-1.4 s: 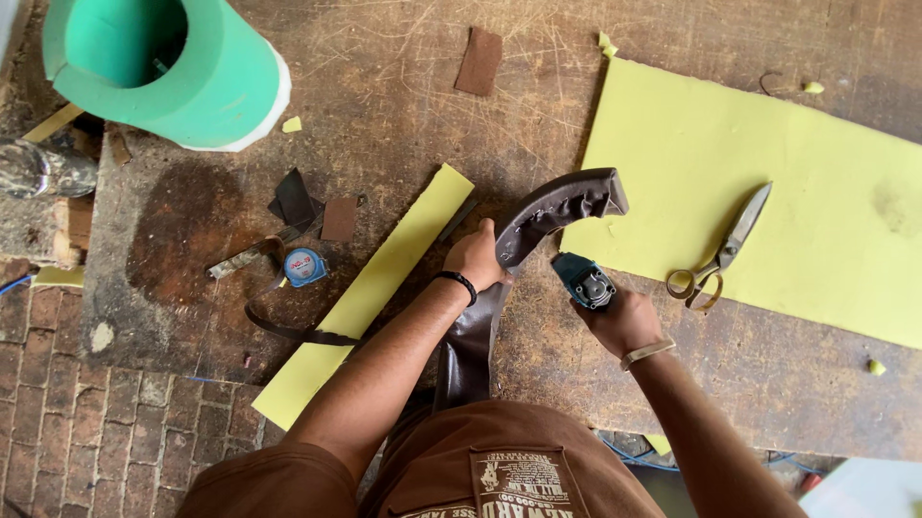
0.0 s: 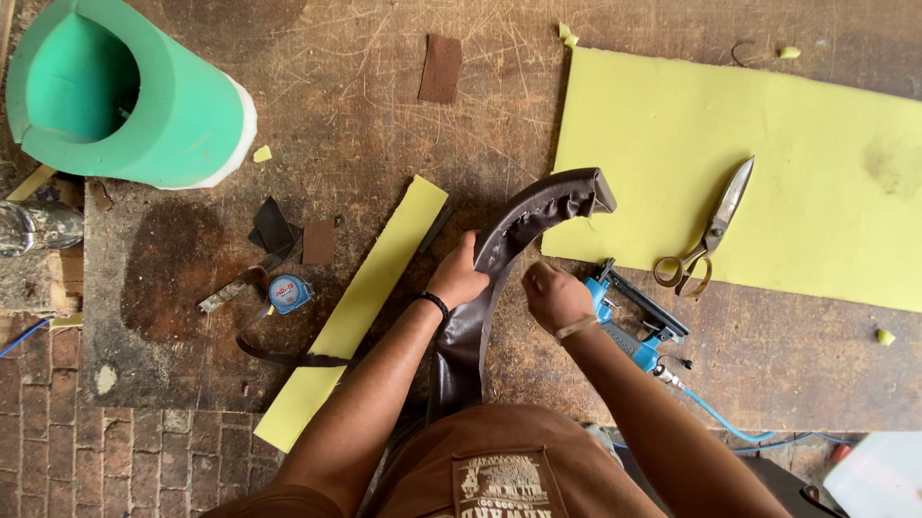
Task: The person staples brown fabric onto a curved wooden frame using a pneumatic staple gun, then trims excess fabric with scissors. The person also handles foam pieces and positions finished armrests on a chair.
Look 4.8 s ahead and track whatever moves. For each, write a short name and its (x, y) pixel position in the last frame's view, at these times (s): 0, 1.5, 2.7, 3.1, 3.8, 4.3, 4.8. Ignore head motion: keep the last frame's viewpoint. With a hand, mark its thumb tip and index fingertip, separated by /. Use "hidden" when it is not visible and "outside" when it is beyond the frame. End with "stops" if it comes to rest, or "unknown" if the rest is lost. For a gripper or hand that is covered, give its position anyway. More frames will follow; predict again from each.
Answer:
curved armrest covered in brown fabric: (493, 259) (488, 295) (480, 242) (491, 226) (504, 227) (484, 265) (485, 285)
blue pneumatic staple gun: (628, 319) (613, 311) (583, 299) (603, 324) (603, 324) (598, 310) (550, 312)
left hand: (482, 276)/(480, 234) (488, 284)/(481, 279) (491, 243)/(471, 234) (477, 238)/(474, 213) (493, 277)/(469, 236) (468, 298)/(463, 276) (474, 321)/(465, 275)
right hand: (530, 278)/(528, 277) (588, 342)/(618, 305) (569, 328)/(594, 282) (508, 259)/(489, 282) (513, 241)/(504, 243) (563, 334)/(605, 305) (546, 337)/(567, 337)

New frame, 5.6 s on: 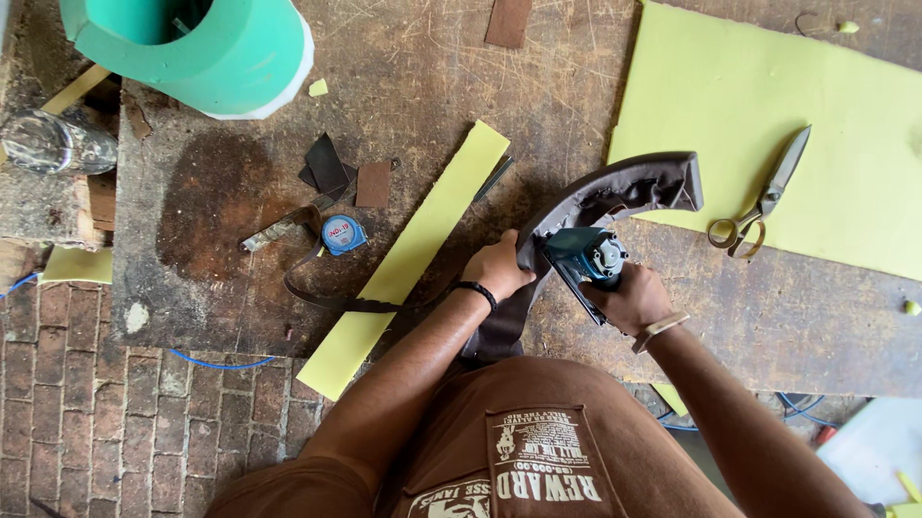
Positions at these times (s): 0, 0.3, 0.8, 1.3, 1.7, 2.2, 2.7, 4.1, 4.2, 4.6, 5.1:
curved armrest covered in brown fabric: (537, 237) (541, 234) (546, 236) (597, 174) (600, 178) (605, 160) (586, 146) (597, 157) (595, 159) (598, 163) (579, 161)
blue pneumatic staple gun: (586, 262) (579, 272) (596, 281) (658, 297) (658, 297) (658, 297) (639, 268) (575, 268) (573, 275) (572, 284) (607, 302)
left hand: (528, 276)/(509, 239) (531, 282)/(509, 250) (525, 292)/(517, 240) (573, 233)/(565, 182) (540, 244)/(544, 221) (551, 261)/(536, 206) (527, 248)/(503, 214) (527, 222)/(529, 197) (528, 222)/(530, 197) (531, 225)/(531, 199) (531, 233)/(525, 216)
right hand: (586, 286)/(609, 295) (581, 296)/(600, 301) (595, 310)/(620, 320) (587, 242)/(565, 254) (574, 233)/(558, 239) (564, 221)/(558, 229) (628, 304)/(661, 278) (579, 298)/(599, 299) (579, 303)/(598, 305) (578, 310)/(604, 317) (609, 331)/(625, 314)

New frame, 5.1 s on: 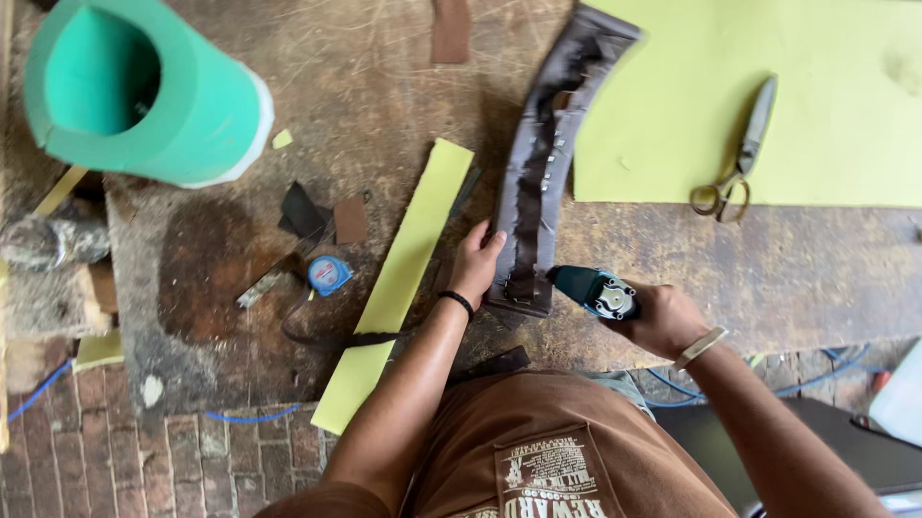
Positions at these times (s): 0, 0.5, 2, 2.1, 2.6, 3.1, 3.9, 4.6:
curved armrest covered in brown fabric: (542, 158) (561, 195) (597, 230) (596, 233) (603, 238) (620, 244) (642, 254) (643, 265)
blue pneumatic staple gun: (598, 292) (802, 286) (856, 246) stops
large brass-handled scissors: (743, 161) (743, 161) (818, 188) (851, 235) (811, 271) (777, 269) (717, 266) (688, 260)
left hand: (509, 238)/(502, 222) (607, 271)/(597, 264) (728, 273)/(724, 262) (733, 262)/(722, 252) (743, 257)/(730, 250) (776, 248)/(764, 241) (699, 272)/(694, 234) (678, 273)/(673, 262)
right hand: (605, 320)/(619, 301) (797, 319)/(809, 274) (807, 229)/(810, 252) (836, 278)/(849, 289) (843, 299)/(866, 278) (793, 303)/(811, 266) (748, 283)/(753, 261) (709, 277)/(717, 256)

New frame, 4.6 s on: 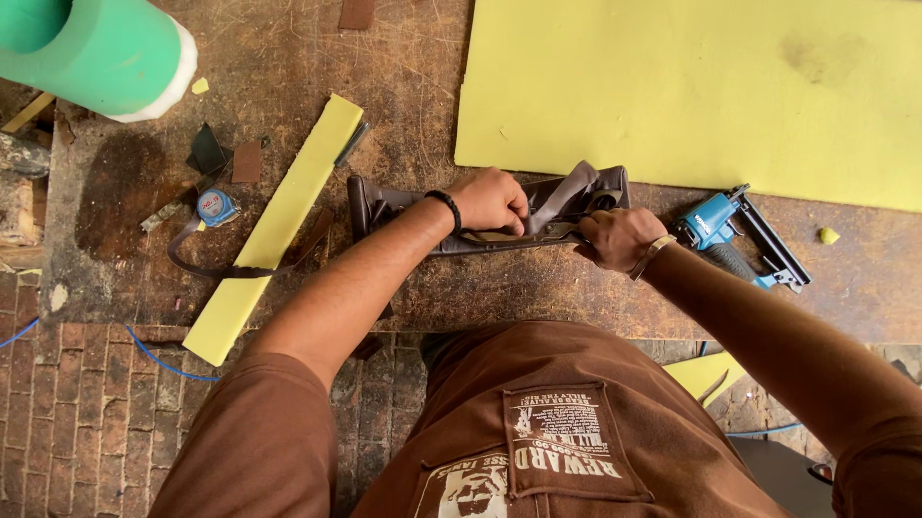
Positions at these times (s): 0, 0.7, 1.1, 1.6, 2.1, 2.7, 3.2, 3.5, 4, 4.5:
curved armrest covered in brown fabric: (490, 223) (482, 234) (483, 224) (488, 221) (488, 216) (487, 206) (431, 177) (414, 197) (409, 212) (389, 221)
large brass-handled scissors: (559, 233) (533, 250) (538, 247) (540, 264) (520, 262) (517, 260) (542, 328) (524, 386) (502, 436) (514, 430)
long brown fabric offcut strip: (562, 196) (534, 194) (519, 180) (481, 195) (473, 203) (466, 213) (455, 235) (448, 263) (442, 268) (422, 261)
left hand: (523, 233)/(521, 223) (519, 232)/(521, 220) (507, 201)/(505, 193) (445, 263)/(439, 252) (449, 268)/(445, 258) (457, 261)/(452, 255) (464, 249)/(451, 239) (456, 299)/(443, 276) (469, 342)/(453, 341) (469, 343)/(465, 352)
right hand: (576, 252)/(592, 233) (575, 245)/(562, 235) (569, 257)/(563, 241) (575, 282)/(575, 259) (550, 283)/(561, 256) (546, 275)/(552, 251) (552, 363)/(567, 379) (536, 428)/(553, 474) (538, 461)/(527, 511) (552, 456)/(539, 508)

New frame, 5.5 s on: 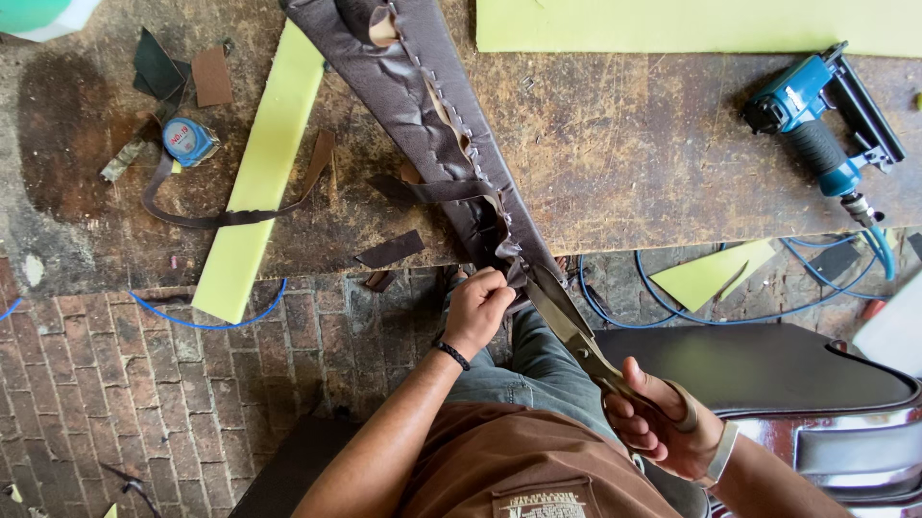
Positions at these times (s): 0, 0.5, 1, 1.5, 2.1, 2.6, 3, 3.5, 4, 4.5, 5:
curved armrest covered in brown fabric: (439, 132) (444, 136) (430, 145) (425, 146) (421, 171) (421, 171) (413, 195) (410, 199) (431, 183) (435, 193) (436, 210)
large brass-handled scissors: (585, 350) (574, 331) (561, 331) (552, 317) (554, 309) (615, 306) (630, 336) (655, 310) (642, 270) (629, 286) (631, 274)
long brown fabric offcut strip: (454, 190) (463, 195) (461, 200) (455, 199) (445, 260) (223, 243) stops
left hand: (509, 285)/(494, 299) (514, 302)/(498, 314) (506, 311)/(486, 319) (508, 310)/(488, 317) (426, 288)/(408, 303) (480, 250)/(487, 231) (538, 261)/(542, 238) (559, 250)/(553, 244) (588, 243)/(579, 241) (566, 246)/(565, 240) (578, 140)/(582, 149)
right hand: (632, 357)/(632, 410) (613, 347)/(621, 393) (601, 337)/(612, 385) (588, 326)/(601, 372) (579, 328)/(598, 369) (609, 355)/(644, 387) (610, 387)/(656, 407) (712, 365)/(748, 351) (690, 323)/(722, 302) (683, 310)/(698, 307) (696, 296)/(707, 291)

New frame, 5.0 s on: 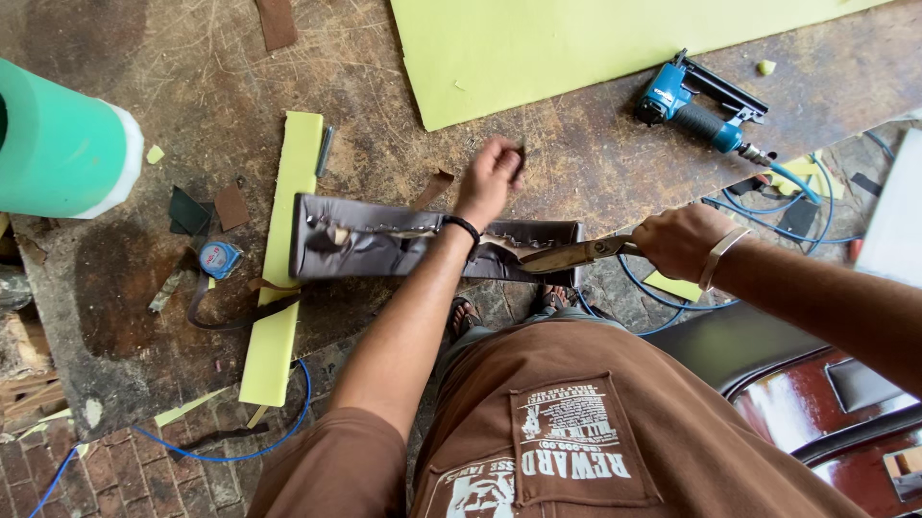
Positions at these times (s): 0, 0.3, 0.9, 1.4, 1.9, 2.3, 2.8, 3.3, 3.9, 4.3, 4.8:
curved armrest covered in brown fabric: (429, 248) (428, 252) (436, 222) (429, 216) (462, 239) (479, 247) (486, 248) (507, 246) stops
large brass-handled scissors: (598, 249) (619, 243) (605, 253) (602, 264) (621, 275) (561, 305) (526, 317) (530, 295) (534, 282) (533, 275) (539, 274)
left hand: (520, 162)/(525, 169) (510, 255)/(516, 238) (532, 255)/(528, 252) (526, 247)/(523, 241) (531, 180)/(528, 180) (485, 211)/(472, 200) (504, 229)/(501, 233) (516, 227)/(515, 234) (515, 230)/(511, 239) (517, 234)/(507, 243) (519, 237)/(509, 243)
right hand: (653, 247)/(660, 241) (671, 252)/(686, 234) (659, 263)/(670, 248) (642, 286)/(661, 265) (623, 311)/(653, 312) (574, 335)/(583, 363) (550, 334)/(530, 365) (535, 329)/(537, 360) (546, 312)/(539, 337) (541, 306)/(536, 327) (547, 303)/(543, 326)

